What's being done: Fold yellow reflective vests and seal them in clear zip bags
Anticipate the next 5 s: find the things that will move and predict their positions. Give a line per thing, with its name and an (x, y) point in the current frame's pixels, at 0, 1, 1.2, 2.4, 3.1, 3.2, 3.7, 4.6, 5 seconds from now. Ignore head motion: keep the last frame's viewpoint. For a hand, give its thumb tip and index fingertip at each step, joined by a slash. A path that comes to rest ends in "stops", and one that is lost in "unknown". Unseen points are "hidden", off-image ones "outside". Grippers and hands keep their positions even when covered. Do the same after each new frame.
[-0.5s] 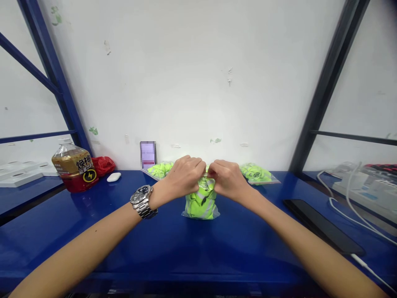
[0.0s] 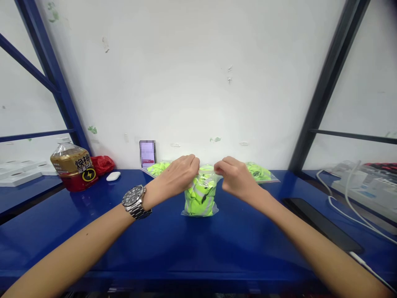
clear zip bag packed with yellow vest: (201, 194) (200, 194) (200, 195) (199, 193) (202, 194) (211, 191) (224, 170) (229, 171) (229, 171)
clear zip bag packed with yellow vest: (158, 170) (158, 170) (158, 170) (158, 170) (158, 170) (158, 170) (158, 170) (179, 190) (180, 190)
left hand: (184, 170)/(194, 173) (194, 172)/(193, 172) (189, 170)/(193, 176) (198, 171)/(193, 173) (208, 180)/(203, 178) (195, 176)/(194, 170) (159, 183)/(158, 170) (183, 188)/(182, 190) (190, 203)/(187, 208)
right hand: (226, 172)/(217, 175) (221, 172)/(216, 176) (220, 174)/(216, 178) (229, 176)/(222, 178) (209, 199)/(205, 174) (218, 196)/(212, 175) (227, 190)/(226, 172) (193, 198)/(196, 209) (194, 204)/(193, 210)

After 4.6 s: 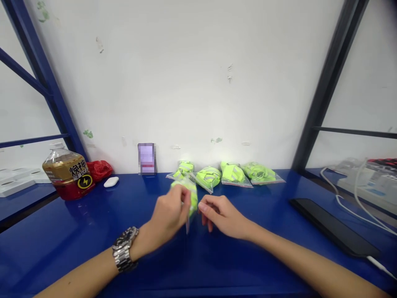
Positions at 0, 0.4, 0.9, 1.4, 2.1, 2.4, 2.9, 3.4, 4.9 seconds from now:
clear zip bag packed with yellow vest: (185, 199) (186, 199) (179, 212) (158, 191) (167, 178) stops
yellow reflective strap vest with black buckle: (208, 177) (208, 177) (208, 177) (208, 179) (213, 180) (215, 188) (212, 189) (207, 188) (214, 189)
clear zip bag: (208, 179) (208, 179) (208, 179) (208, 180) (212, 182) (214, 189) (211, 192) (207, 193) (213, 190)
left hand: (188, 195)/(186, 197) (196, 211)/(193, 216) (181, 232)/(183, 210) (155, 198)/(159, 189) outside unknown
right hand: (200, 206)/(203, 217) (201, 212)/(200, 219) (205, 195)/(206, 179) (213, 185)/(212, 179) (223, 193)/(220, 193) (229, 206)/(231, 209) (209, 210)/(217, 218) (208, 207)/(213, 216) (233, 172)/(235, 187)

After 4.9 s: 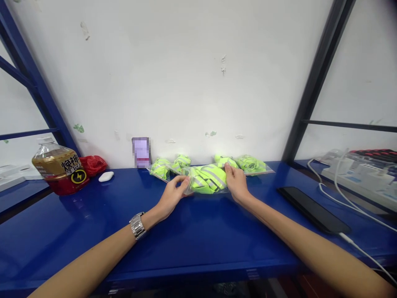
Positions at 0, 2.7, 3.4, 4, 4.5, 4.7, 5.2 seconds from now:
yellow reflective strap vest with black buckle: (207, 179) (176, 192) (198, 209) (182, 180) (204, 156) (191, 124) (198, 193)
clear zip bag: (205, 180) (203, 171) (203, 171) (203, 171) (203, 171) (203, 171) hidden
left hand: (190, 178)/(190, 181) (171, 218)/(173, 209) (183, 208)/(182, 205) (184, 104)/(180, 107) (156, 99)/(153, 106) (157, 78)/(159, 87) (199, 213)/(209, 207)
right hand: (225, 163)/(227, 177) (190, 186)/(189, 188) (204, 176)/(201, 174) (204, 195)/(189, 177) (259, 183)/(242, 174) (231, 135)/(232, 131) (214, 160)/(213, 160)

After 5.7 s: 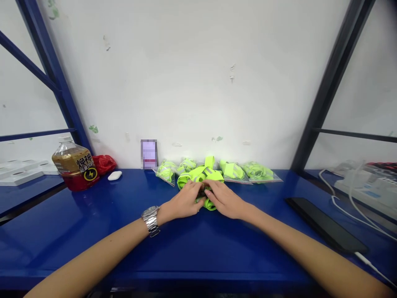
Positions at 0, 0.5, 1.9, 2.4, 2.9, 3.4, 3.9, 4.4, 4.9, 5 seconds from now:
yellow reflective strap vest with black buckle: (200, 182) (202, 183) (204, 184) (204, 183) (205, 185) stops
left hand: (205, 198)/(206, 192) (189, 195)/(200, 189) (204, 207)/(205, 187) (200, 205)/(203, 185) (197, 202)/(199, 181) (196, 203)/(200, 182) (194, 198)/(194, 176) (196, 201)/(198, 179) stops
right hand: (207, 192)/(201, 185) (208, 204)/(205, 192) (213, 206)/(208, 202) (211, 205)/(207, 197) (215, 204)/(208, 181) (221, 204)/(214, 186) (221, 198)/(218, 178) (223, 202)/(215, 182) (222, 204)/(211, 179) (220, 205)/(212, 173)

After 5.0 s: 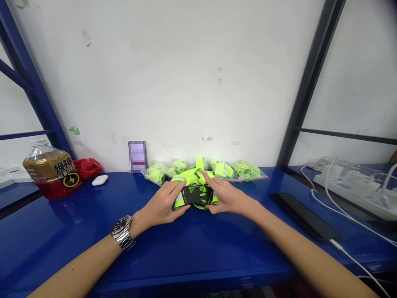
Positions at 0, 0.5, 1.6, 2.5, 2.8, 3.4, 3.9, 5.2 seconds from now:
yellow reflective strap vest with black buckle: (196, 187) (196, 186) (200, 187) (205, 175) (204, 173) (202, 181) (199, 183) (196, 190)
left hand: (186, 206)/(189, 183) (191, 205)/(192, 181) (204, 194)/(204, 194) (195, 153)/(198, 157) (195, 161)/(199, 162) (195, 177)/(194, 175) (191, 188)/(193, 182) (201, 215)/(200, 219)
right hand: (210, 205)/(201, 174) (207, 205)/(200, 167) (207, 192)/(211, 158) (190, 205)/(183, 192) (207, 181)/(196, 174) (207, 180)/(208, 170) (202, 183)/(201, 182) (187, 221)/(186, 195)

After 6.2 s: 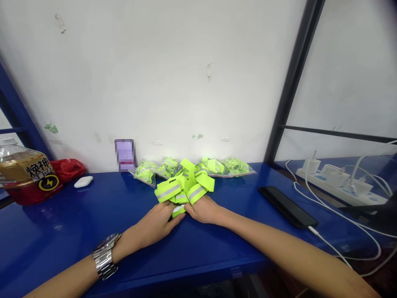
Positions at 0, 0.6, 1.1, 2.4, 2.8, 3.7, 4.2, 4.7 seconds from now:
yellow reflective strap vest with black buckle: (185, 187) (183, 188) (178, 186) (177, 191) (179, 193) (179, 191) (177, 201) (177, 201)
left hand: (184, 215)/(185, 211) (184, 216)/(178, 218) (199, 217)/(199, 194) (167, 209)/(178, 208) (172, 202)/(173, 207) (171, 211)/(175, 202) (172, 199)/(169, 207) (170, 200)/(171, 200)
right hand: (186, 204)/(182, 201) (184, 205)/(180, 201) (183, 213)/(179, 199) (184, 212)/(181, 207) (183, 205)/(184, 206) (185, 211)/(184, 208) (183, 196)/(194, 208) (178, 218)/(184, 206)

